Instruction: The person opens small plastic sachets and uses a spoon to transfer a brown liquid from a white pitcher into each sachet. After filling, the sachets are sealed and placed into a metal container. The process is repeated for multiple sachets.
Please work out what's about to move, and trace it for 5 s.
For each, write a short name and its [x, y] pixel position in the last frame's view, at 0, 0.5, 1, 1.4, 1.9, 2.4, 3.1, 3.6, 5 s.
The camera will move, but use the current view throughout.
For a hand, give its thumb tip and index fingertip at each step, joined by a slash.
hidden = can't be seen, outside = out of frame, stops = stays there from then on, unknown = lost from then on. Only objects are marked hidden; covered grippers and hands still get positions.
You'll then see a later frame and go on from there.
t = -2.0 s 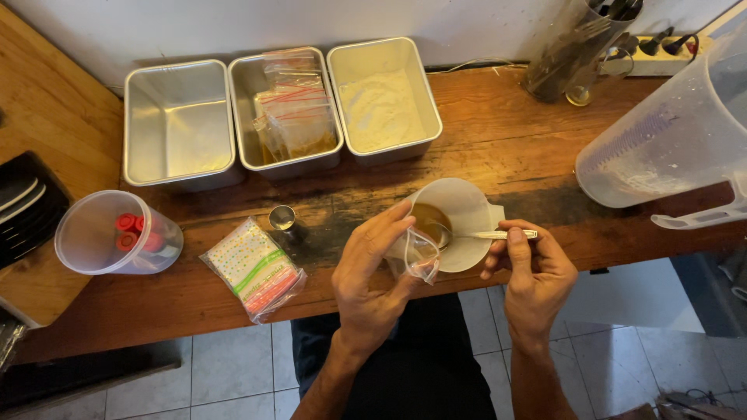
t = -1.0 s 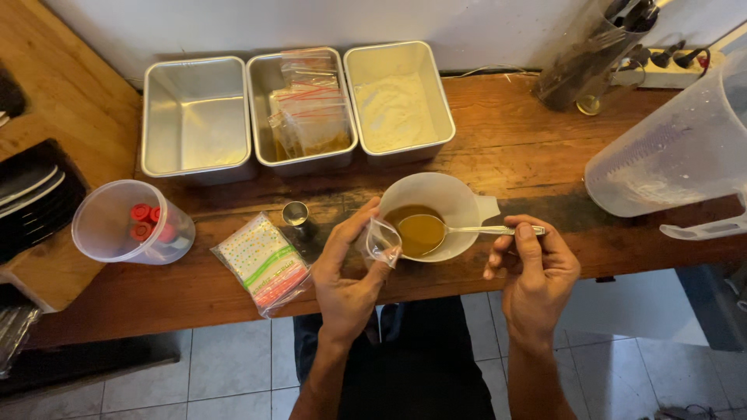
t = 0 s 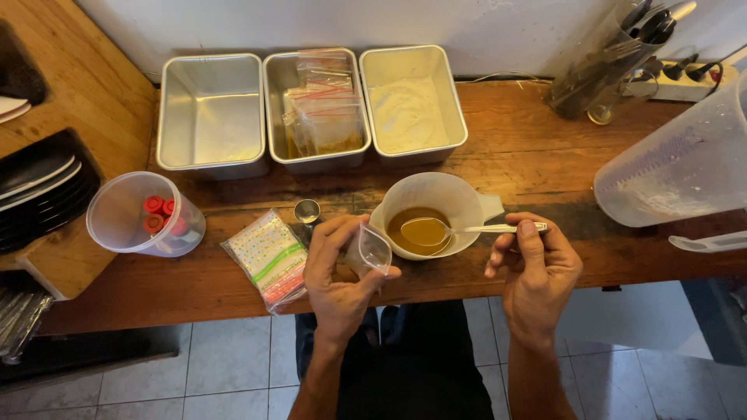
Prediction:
metal spoon: [473, 230] [473, 229] [480, 225] [499, 213] [508, 212] [506, 216] [479, 225] [473, 228] [469, 241]
small clear zip sachet: [369, 252] [381, 256] [389, 255] [398, 247] [406, 245] [408, 245] [411, 244] [408, 245] [401, 249]
left hand: [402, 269]/[361, 219] [418, 283]/[376, 218] [421, 268]/[390, 221] [422, 258]/[399, 214] [429, 257]/[406, 212] [432, 257]/[410, 217] [431, 260]/[410, 217] [433, 261]/[408, 213] [427, 262]/[404, 218]
right hand: [526, 222]/[508, 219] [526, 221]/[509, 217] [535, 217]/[520, 212] [561, 204]/[540, 207] [574, 199]/[551, 201] [573, 196]/[550, 203] [527, 207]/[509, 209] [521, 212]/[502, 210] [510, 240]/[497, 230]

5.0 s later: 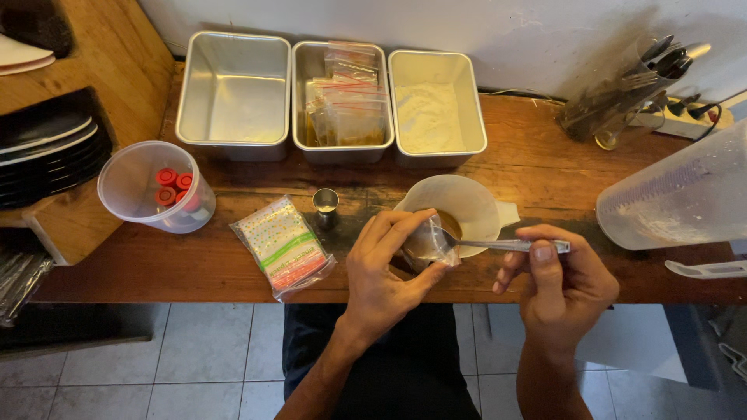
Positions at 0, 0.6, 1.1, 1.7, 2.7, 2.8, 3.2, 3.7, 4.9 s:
metal spoon: [493, 244] [469, 274] [488, 272] [477, 232] [471, 229] stops
small clear zip sachet: [428, 245] [419, 257] [420, 261] [398, 259] [408, 312] [407, 317] [417, 336] [402, 328] [434, 201]
left hand: [452, 260]/[435, 214] [443, 273]/[414, 223] [440, 275]/[412, 229] [423, 271]/[388, 222] [412, 310]/[411, 300] [409, 315]/[409, 307] [418, 333]/[415, 325] [417, 331]/[414, 319] [326, 177]/[328, 154]
right hand: [540, 245]/[525, 234] [506, 287]/[490, 284] [539, 283]/[524, 272] [510, 231]/[501, 224] [433, 300]/[433, 303] [432, 303]/[432, 303] [438, 325]/[438, 327] [423, 321]/[425, 324] [473, 188]/[465, 185]

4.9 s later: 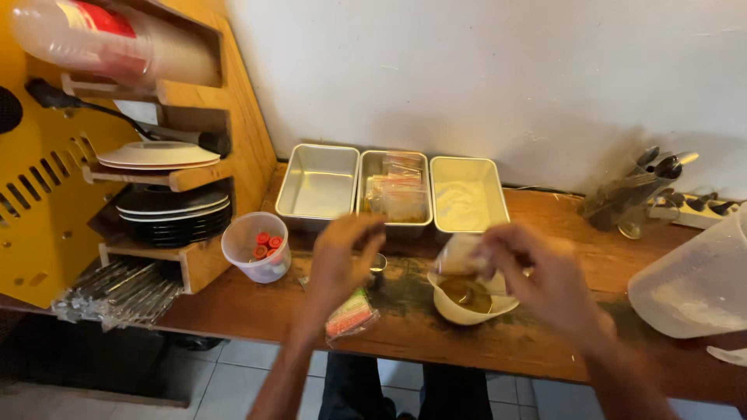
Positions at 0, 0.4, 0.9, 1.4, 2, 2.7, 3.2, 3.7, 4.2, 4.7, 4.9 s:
small clear zip sachet: [460, 257] [413, 194] [398, 201] [400, 200] [402, 199] [396, 199] [399, 197] [399, 199] [404, 203] stops
left hand: [382, 239]/[385, 222] [375, 184]/[378, 182] [385, 218]/[383, 193] [382, 202]/[388, 184] [383, 197]/[395, 179] [371, 193]/[377, 186] [375, 212]/[384, 177] [385, 195]/[387, 171] [382, 197]/[380, 190] [353, 331]/[346, 303] [350, 326]/[343, 321]
right hand: [488, 248]/[482, 246] [437, 184]/[433, 182] [417, 204]/[415, 197] [422, 213]/[422, 203] [415, 215]/[410, 182] [412, 206]/[412, 191] [415, 219]/[390, 159] [404, 204]/[398, 160] [409, 275]/[401, 236] [360, 344]/[359, 337] [362, 338]/[357, 325]

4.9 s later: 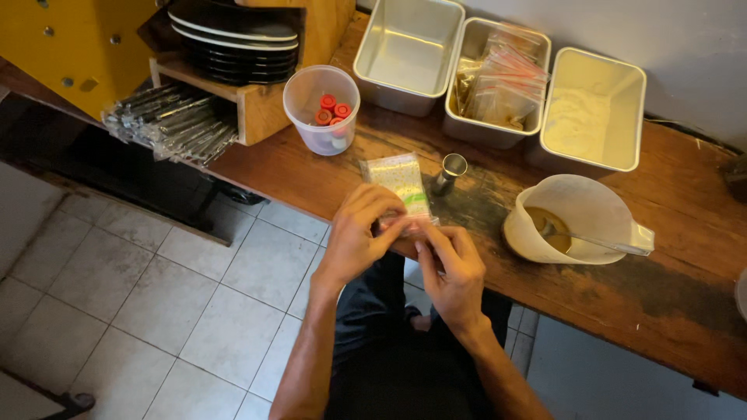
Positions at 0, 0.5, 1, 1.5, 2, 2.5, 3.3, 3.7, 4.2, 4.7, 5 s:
small clear zip sachet: hidden hidden hidden [405, 225] [403, 228] [437, 273] [501, 280] [501, 260] [511, 258] [519, 290] [510, 291]
left hand: [411, 222]/[405, 215] [412, 203]/[401, 215] [406, 198]/[397, 213] [382, 199]/[398, 196] [407, 243]/[409, 202] [443, 285]/[447, 226] [494, 278]/[494, 281] [492, 284]/[498, 281] [531, 322]/[561, 293] [537, 312]/[542, 271] [530, 310]/[530, 266]
right hand: [421, 239]/[420, 224] [420, 231]/[418, 216] [417, 228]/[412, 214] [415, 229]/[417, 229] [419, 233]/[418, 227] [474, 276]/[472, 282] [500, 314]/[501, 289] [522, 283]/[523, 282] [526, 291]/[517, 282] [519, 289]/[525, 258] [513, 309]/[522, 294]

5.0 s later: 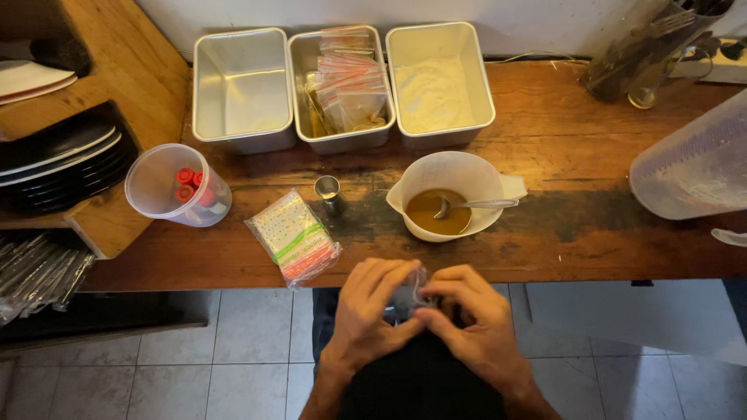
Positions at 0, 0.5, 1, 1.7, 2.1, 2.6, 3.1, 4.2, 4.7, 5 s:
metal spoon: [475, 205] [475, 205] [475, 205] [475, 205] [469, 204] [474, 219] [480, 247] [481, 220] [481, 211] [485, 206]
small white plastic pitcher: [449, 196] [449, 196] [449, 196] [449, 196] [447, 190] [457, 207] [467, 232] [442, 193] stops
small clear zip sachet: [407, 296] [402, 309] [406, 296] [385, 268] [398, 225] [413, 252] [435, 289] [405, 251] [381, 239] [382, 224]
left hand: [430, 307]/[416, 265] [420, 323]/[416, 284] [425, 304]/[416, 262] [411, 274]/[395, 240] [425, 234]/[415, 199] [439, 254]/[430, 231] [461, 291]/[444, 261] [434, 250]/[413, 214] [415, 257]/[374, 201] [413, 229]/[390, 185]
right hand: [417, 311]/[421, 294] [410, 316]/[406, 302] [437, 313]/[410, 282] [510, 249]/[506, 243] [490, 207]/[497, 200] [502, 229]/[499, 213] [525, 266]/[517, 251] [545, 238]/[533, 227] [547, 224]/[533, 214] [555, 212]/[541, 204]

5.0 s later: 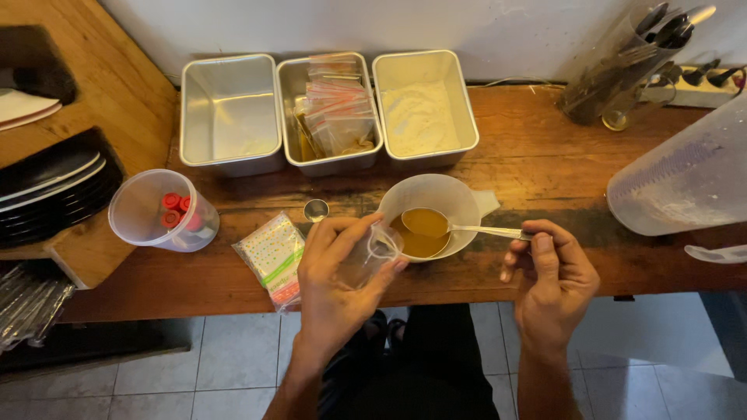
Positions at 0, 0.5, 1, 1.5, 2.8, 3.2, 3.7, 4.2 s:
metal spoon: [473, 229] [484, 221] [487, 224] [469, 226] [448, 229] [438, 230] [430, 232] [388, 259]
small clear zip sachet: [373, 253] [392, 243] [398, 241] [403, 241] [390, 244] [388, 247] [388, 248] [380, 258]
left hand: [404, 258]/[380, 214] [423, 254]/[398, 212] [426, 253]/[400, 210] [430, 257]/[402, 210] [423, 253]/[397, 210] [420, 252]/[394, 211] [419, 253]/[392, 212] [404, 267]/[384, 220]
right hand: [540, 236]/[526, 229] [561, 223]/[546, 217] [568, 220]/[549, 216] [542, 219]/[525, 212] [493, 217]/[484, 211] [478, 214]/[470, 211] [458, 223]/[449, 218] [413, 272]/[399, 257]

